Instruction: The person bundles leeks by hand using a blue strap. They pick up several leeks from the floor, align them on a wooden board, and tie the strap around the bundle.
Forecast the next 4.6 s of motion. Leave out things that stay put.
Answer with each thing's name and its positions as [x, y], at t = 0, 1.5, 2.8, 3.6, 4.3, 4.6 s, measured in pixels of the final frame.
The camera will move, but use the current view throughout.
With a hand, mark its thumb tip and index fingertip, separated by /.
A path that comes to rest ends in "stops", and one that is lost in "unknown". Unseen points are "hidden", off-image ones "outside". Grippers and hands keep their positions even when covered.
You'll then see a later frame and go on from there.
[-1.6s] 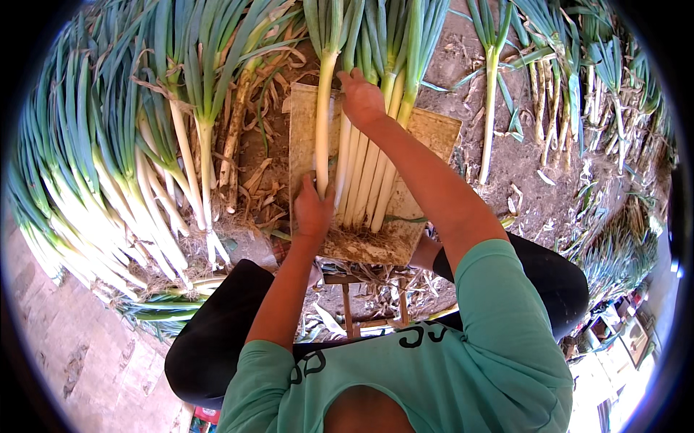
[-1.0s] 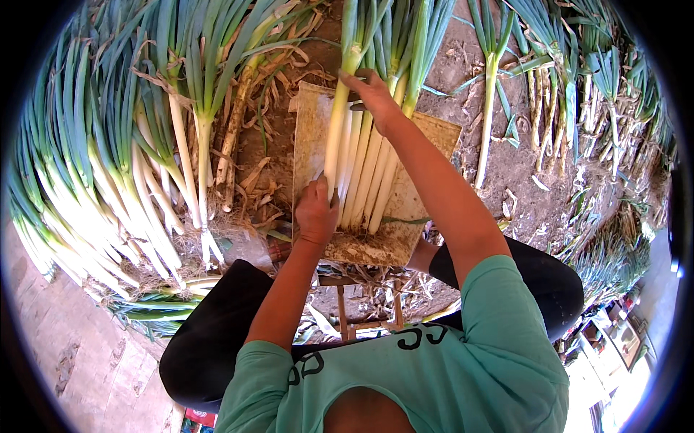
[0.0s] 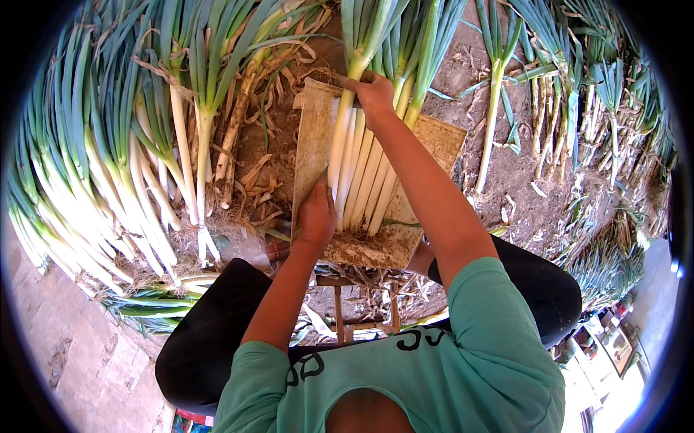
leek with slightly curved stalk: [347, 100] [534, 106] [513, 124] stops
leek with long white stalk: [179, 115] [179, 115] [179, 115] [223, 92] [315, 85] [275, 159]
left hand: [330, 195]/[320, 183] [327, 200]/[327, 180] [353, 196]/[342, 177] [355, 194]/[347, 177] [298, 136]/[297, 127] [225, 116]/[209, 113]
right hand: [340, 81]/[351, 84] [563, 77]/[562, 80] [214, 123]/[221, 119] [203, 110]/[224, 100] [342, 167]/[318, 166] [329, 252]/[332, 219]

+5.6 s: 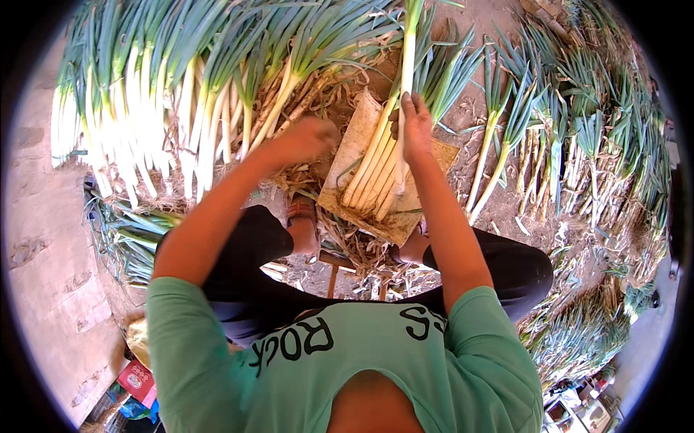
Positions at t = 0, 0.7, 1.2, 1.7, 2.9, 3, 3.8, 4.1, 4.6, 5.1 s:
leek with long white stalk: [408, 76] [370, 124] [370, 124] [376, 116] [368, 130] [370, 123] stops
blue-green strap: [345, 173] [345, 173] [345, 173] [345, 173] [345, 173] [345, 173] [399, 207] [348, 179] [318, 189] [334, 149]
left hand: [332, 143]/[335, 141] [347, 192]/[342, 177] [342, 196]/[343, 178] [344, 198]/[344, 183] [338, 184]/[337, 178] [342, 181]/[337, 180] [343, 179]/[342, 186] [343, 155]/[336, 172] [265, 126]/[266, 144] [306, 104]/[307, 93]
right hand: [404, 97]/[401, 95] [375, 139]/[378, 141] [368, 132]/[371, 131] [382, 91]/[384, 89] [365, 142]/[371, 132] [357, 168]/[365, 168] [331, 198]/[340, 206] [335, 192]/[342, 204] [332, 195]/[340, 208] [378, 170]/[383, 172]

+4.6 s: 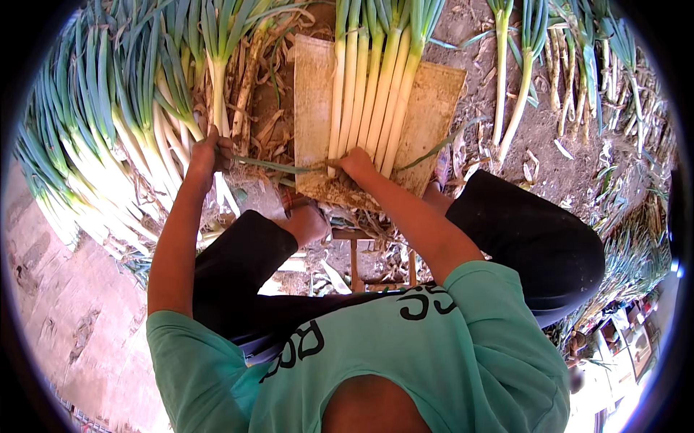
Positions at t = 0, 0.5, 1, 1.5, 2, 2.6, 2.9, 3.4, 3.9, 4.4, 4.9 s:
blue-green strap: [304, 170] [310, 112] [310, 112] [310, 112] [327, 135] [314, 147] [317, 151] [320, 162] [316, 160] [305, 155] [305, 155]
left hand: [216, 128]/[228, 144] [231, 97]/[226, 84] [315, 169]/[317, 166] [316, 164]/[316, 162] [315, 116]/[317, 112] [238, 140]/[231, 140] [230, 141]/[219, 144] [206, 142]/[198, 145] [210, 121]/[206, 119] [215, 99]/[222, 86] [338, 151]/[339, 136]
right hand: [328, 164]/[342, 175] [370, 124]/[379, 123] [392, 168]/[391, 161] [356, 166]/[358, 157] [358, 167]/[355, 158] [425, 144]/[421, 143] [439, 142]/[442, 135] [506, 146]/[512, 146] [493, 149]/[495, 150] [486, 67]/[487, 66] [389, 119]/[402, 122]

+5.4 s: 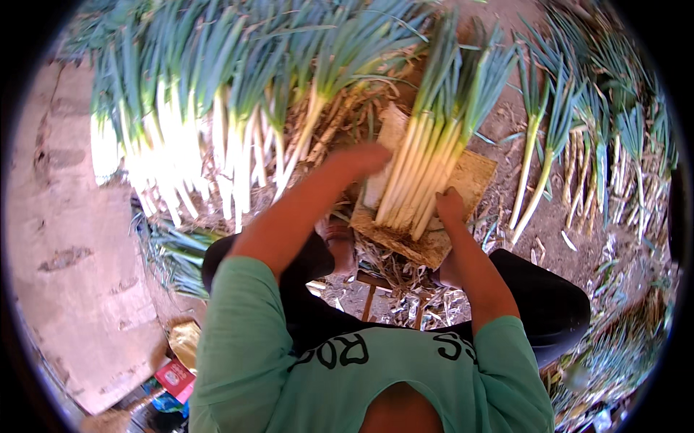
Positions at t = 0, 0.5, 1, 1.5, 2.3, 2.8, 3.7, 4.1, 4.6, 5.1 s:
slender leek: hidden hidden [220, 121] [201, 199] [198, 222] [222, 231] stops
large leek: hidden [235, 147] [242, 144] [212, 185] [192, 230] [203, 229] [188, 228] [235, 247] [281, 279] [332, 254]
thick leek with fanned leaves: hidden [246, 143] [253, 142] [205, 181] [213, 229] [213, 219] [214, 220] [289, 219] [347, 221] [404, 224]
left hand: [377, 168]/[380, 163] [240, 170]/[228, 161] [254, 163]/[243, 155] [209, 221]/[234, 203] [192, 213]/[204, 207] [231, 191]/[250, 188] [209, 301]/[233, 263] [240, 328]/[266, 285] [263, 320]/[307, 303] [316, 341]/[316, 295]
right hand: [438, 194]/[444, 196] [428, 161]/[428, 158] [410, 179]/[411, 179] [296, 177]/[302, 168] [241, 292]/[242, 266] [247, 336]/[247, 307] [282, 135]/[285, 149] [360, 132]/[360, 158] [408, 131]/[427, 155] [495, 149]/[471, 148]

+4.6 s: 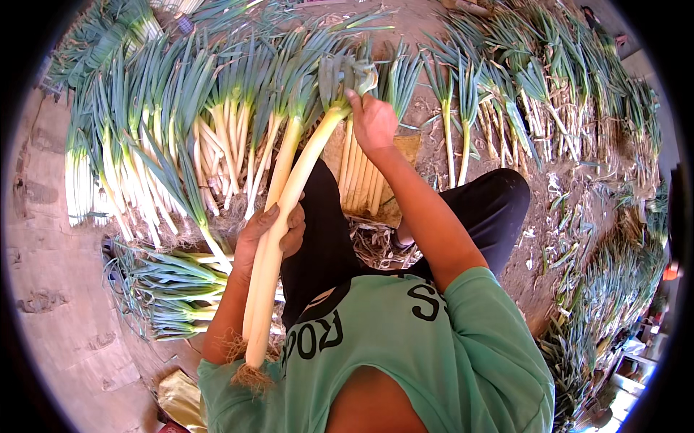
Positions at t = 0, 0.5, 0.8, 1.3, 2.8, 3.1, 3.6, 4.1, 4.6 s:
large leek: [288, 149] [310, 126] [321, 138] [325, 146] [285, 134] [289, 139] [310, 145] [301, 144] [292, 142]
thick leek with fanned leaves: [321, 136] [355, 118] [400, 136] [390, 137] [274, 116] [277, 114] [299, 120] [310, 125] [283, 126]
left hand: [271, 201]/[302, 197] [316, 214]/[308, 192] [327, 233]/[324, 207] [337, 237]/[326, 204] [266, 239]/[294, 206] [269, 241]/[295, 213] [278, 243]/[305, 227] [290, 233]/[318, 212] [274, 237]/[301, 215]
right hand: [347, 93]/[362, 112] [396, 83]/[382, 85] [417, 75]/[400, 89] [403, 75]/[386, 87] [553, 89]/[538, 80] [409, 78]/[400, 73] [318, 99]/[320, 80] [352, 76]/[354, 74] [341, 112]/[344, 146]

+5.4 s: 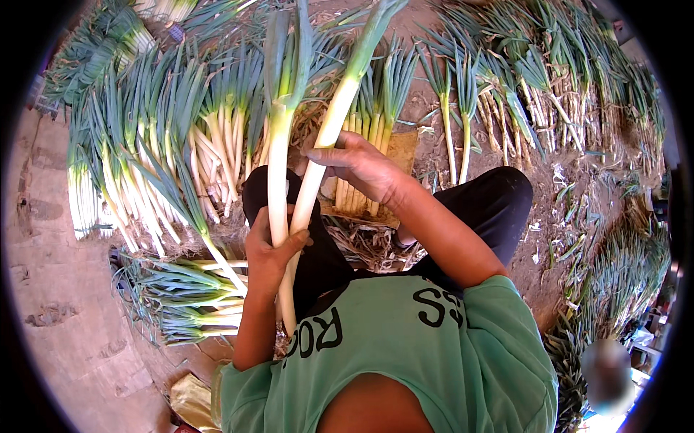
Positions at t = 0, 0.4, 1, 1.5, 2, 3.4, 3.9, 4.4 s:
large leek: [280, 141] [160, 142] [209, 135] stops
thick leek with fanned leaves: [332, 124] [379, 113] [383, 112] [367, 139] [371, 124] [393, 142] [399, 145] [398, 144]
left hand: [308, 233]/[292, 212] [207, 182]/[193, 168] [279, 165]/[281, 156] [346, 197]/[346, 183] [343, 196]/[344, 185] stops
right hand: [314, 155]/[303, 150] [378, 103]/[367, 102] [370, 94]/[374, 96] [360, 143]/[368, 148] [373, 143]/[368, 146] [374, 197]/[386, 197] [382, 202]/[392, 197] [380, 200]/[394, 195]

